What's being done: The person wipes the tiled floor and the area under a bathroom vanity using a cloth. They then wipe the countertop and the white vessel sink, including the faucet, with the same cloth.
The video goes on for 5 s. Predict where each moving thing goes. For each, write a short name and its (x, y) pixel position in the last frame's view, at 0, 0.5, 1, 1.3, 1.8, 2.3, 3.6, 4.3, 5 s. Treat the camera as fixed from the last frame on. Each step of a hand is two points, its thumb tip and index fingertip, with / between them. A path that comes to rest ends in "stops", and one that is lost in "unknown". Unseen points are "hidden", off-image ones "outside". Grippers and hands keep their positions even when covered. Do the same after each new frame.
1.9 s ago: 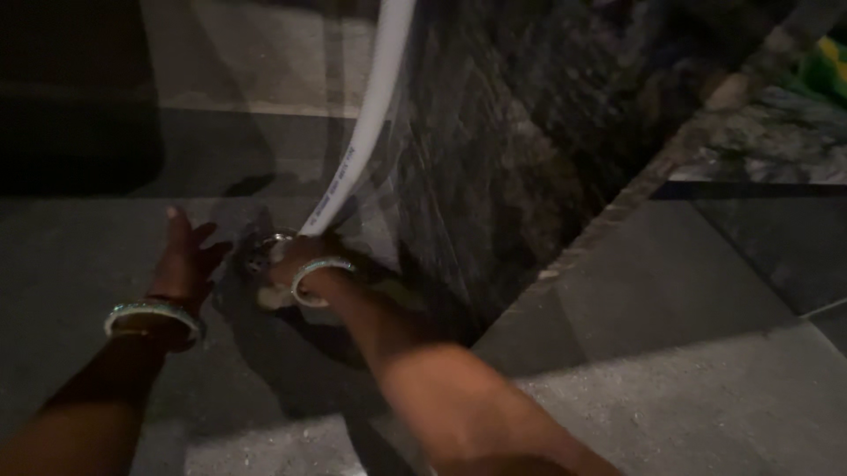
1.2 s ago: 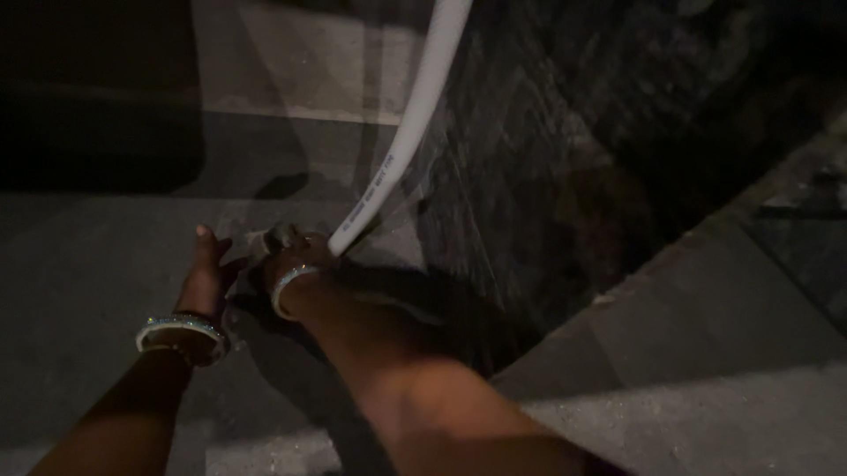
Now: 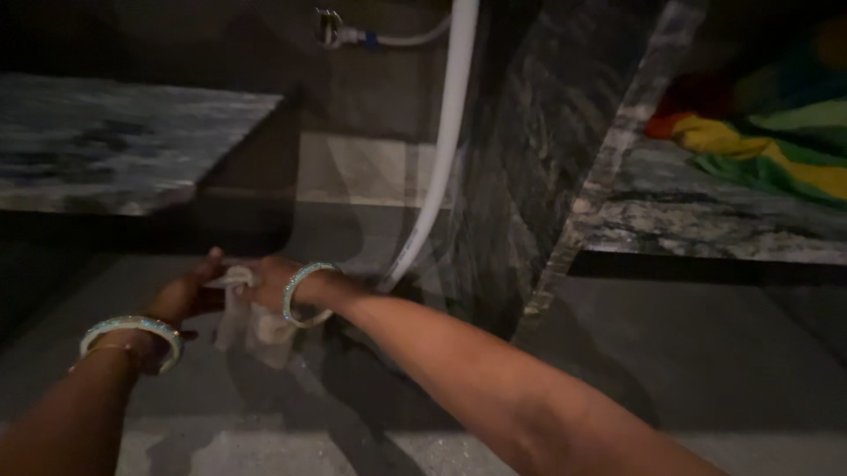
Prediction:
grey-beige patterned cloth: (258, 317) (195, 303) (52, 255) (29, 233) outside outside hidden hidden hidden
left hand: (215, 256)/(231, 275) (153, 263)/(162, 254) outside outside outside outside unknown
right hand: (235, 293)/(231, 271) (180, 245)/(183, 221) (103, 193)/(119, 152) (40, 170)/(59, 113) outside/(25, 93) outside unknown

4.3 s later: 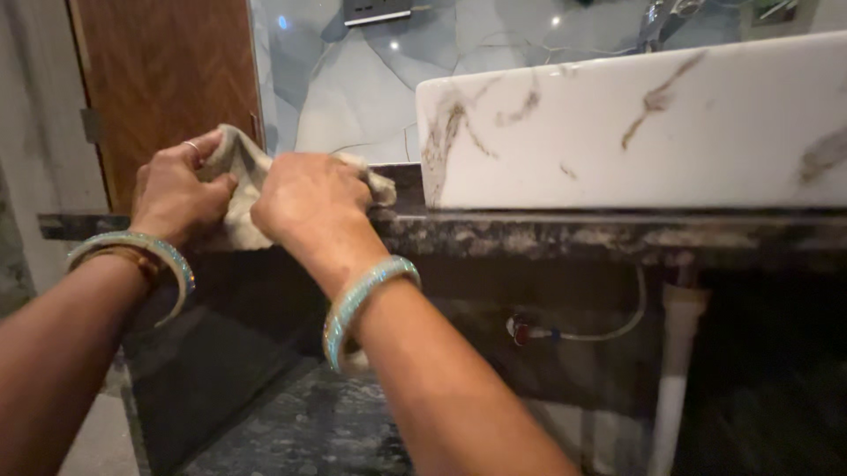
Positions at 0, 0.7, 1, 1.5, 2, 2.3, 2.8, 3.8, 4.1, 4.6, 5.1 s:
grey-beige patterned cloth: (249, 192) (272, 225) (268, 193) (398, 121) (453, 178) (438, 167) (551, 155) (489, 191) (461, 195) (610, 171) outside
left hand: (237, 177)/(219, 130) (260, 214)/(254, 180) (248, 174)/(248, 152) (385, 124)/(384, 132) (383, 161)/(373, 187) (425, 142)/(394, 165) (476, 160)/(444, 151) (448, 150)/(418, 155) (420, 195)/(411, 186) (509, 130)/(449, 162) (673, 112)/(585, 147)
right hand: (276, 198)/(294, 182) (270, 229)/(314, 209) (285, 174)/(320, 189) (446, 41)/(480, 55) (418, 188)/(453, 170) (406, 189)/(442, 183) (541, 163)/(592, 157) (515, 189)/(515, 184) (463, 205)/(465, 189) (662, 197)/(660, 160) outside

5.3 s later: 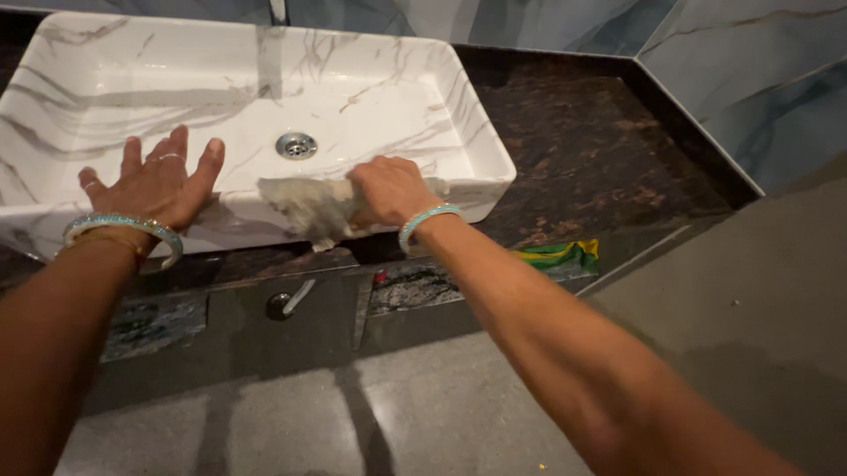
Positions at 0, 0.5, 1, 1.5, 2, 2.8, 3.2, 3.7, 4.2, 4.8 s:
grey-beige patterned cloth: (324, 206) (207, 214) (229, 218) (362, 203) (365, 198) (425, 190) (439, 168) (437, 186) (434, 142) (423, 102)
left hand: (220, 154)/(177, 132) (143, 104)/(130, 109) (185, 120)/(165, 115) (241, 170)/(191, 141) (447, 217)/(446, 178) (497, 183)/(484, 171) (519, 167)/(474, 120) (514, 192)/(469, 157) (485, 130)/(438, 108) (482, 87)/(442, 78)
right hand: (357, 228)/(363, 195) (183, 223)/(192, 212) (257, 221)/(249, 191) (399, 223)/(403, 191) (459, 147)/(455, 136) (472, 108)/(473, 127) (487, 101)/(468, 133) (513, 92)/(486, 138) (507, 73)/(476, 114) (492, 60)/(456, 92)

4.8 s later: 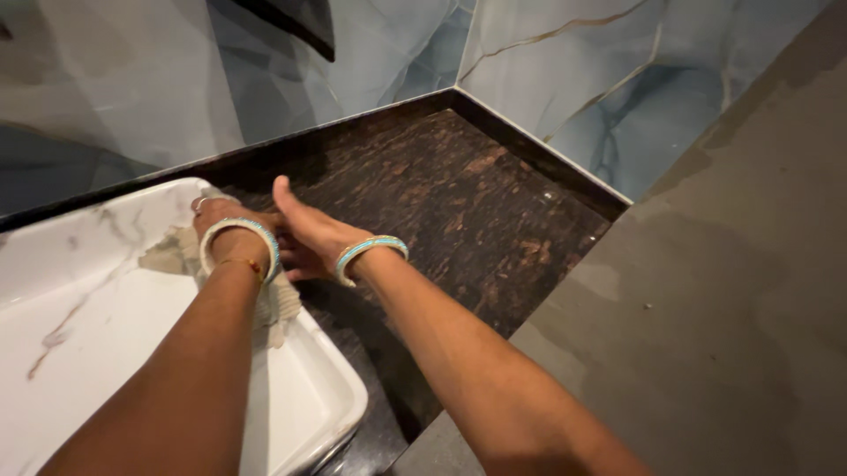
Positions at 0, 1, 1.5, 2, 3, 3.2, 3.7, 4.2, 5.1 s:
grey-beige patterned cloth: (205, 264) (246, 346) (234, 313) (210, 265) (174, 279) (169, 288) (124, 296) (64, 315) (104, 277)
left hand: (286, 212)/(224, 215) (328, 296)/(255, 284) (283, 250)/(248, 265) (264, 207)/(203, 175) (111, 144)/(109, 173) (38, 201)/(20, 218) outside outside outside
right hand: (277, 185)/(251, 233) (341, 227)/(305, 272) (317, 216)/(288, 260) (268, 170)/(247, 212) (141, 196)/(137, 174) (62, 232)/(61, 190) (9, 269)/(15, 233) (7, 273)/outside (87, 228)/(49, 210)

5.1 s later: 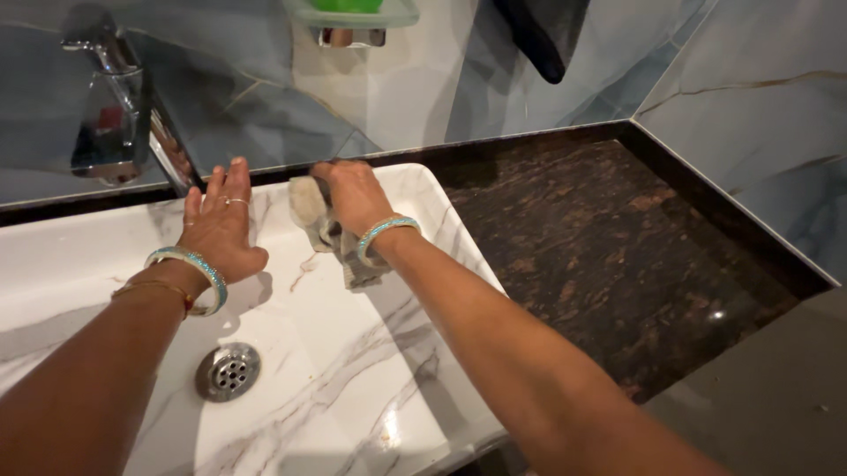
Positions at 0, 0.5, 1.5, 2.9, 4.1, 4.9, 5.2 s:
grey-beige patterned cloth: (333, 231) (299, 246) (200, 294) (5, 284) (3, 320) (98, 280) outside
left hand: (255, 257)/(237, 166) (223, 282)/(227, 191) (78, 375)/(29, 287) outside outside outside outside
right hand: (335, 190)/(315, 172) (296, 248)/(267, 220) (150, 287)/(150, 279) (3, 233)/(28, 233) outside (78, 254)/(98, 212) outside

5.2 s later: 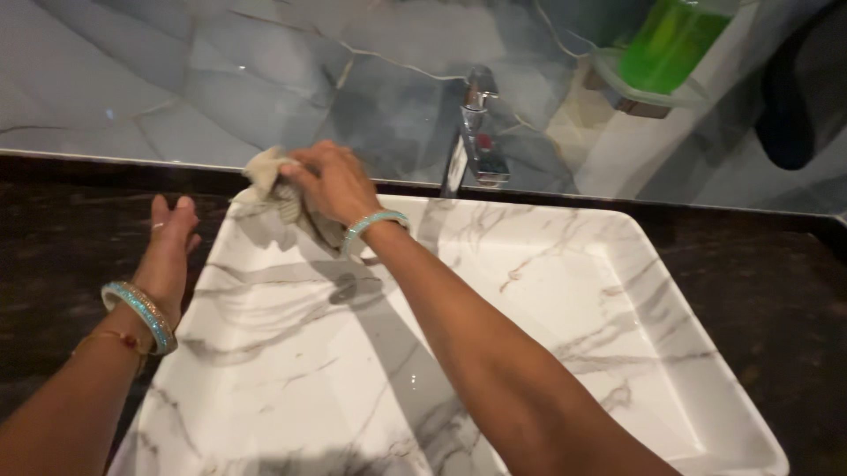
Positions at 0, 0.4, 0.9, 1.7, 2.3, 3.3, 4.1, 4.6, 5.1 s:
grey-beige patterned cloth: (285, 198) (244, 256) (277, 251) (268, 228) (236, 296) (236, 322) (243, 274) (224, 325) (201, 379)
left hand: (188, 200)/(159, 200) (112, 211)/(115, 211) (307, 262)/(227, 214) (258, 226)/(234, 211) (235, 314)/(196, 291) (223, 281)/(207, 274) (251, 270)/(225, 259) (233, 329)/(203, 321) (216, 379)/(181, 370)
right hand: (288, 171)/(295, 161) (208, 232)/(209, 221) (276, 176)/(265, 166) (277, 177)/(297, 201) (249, 246)/(249, 211) (225, 209)/(239, 237) (294, 230)/(307, 261) (241, 276)/(261, 294) (219, 293)/(253, 335)

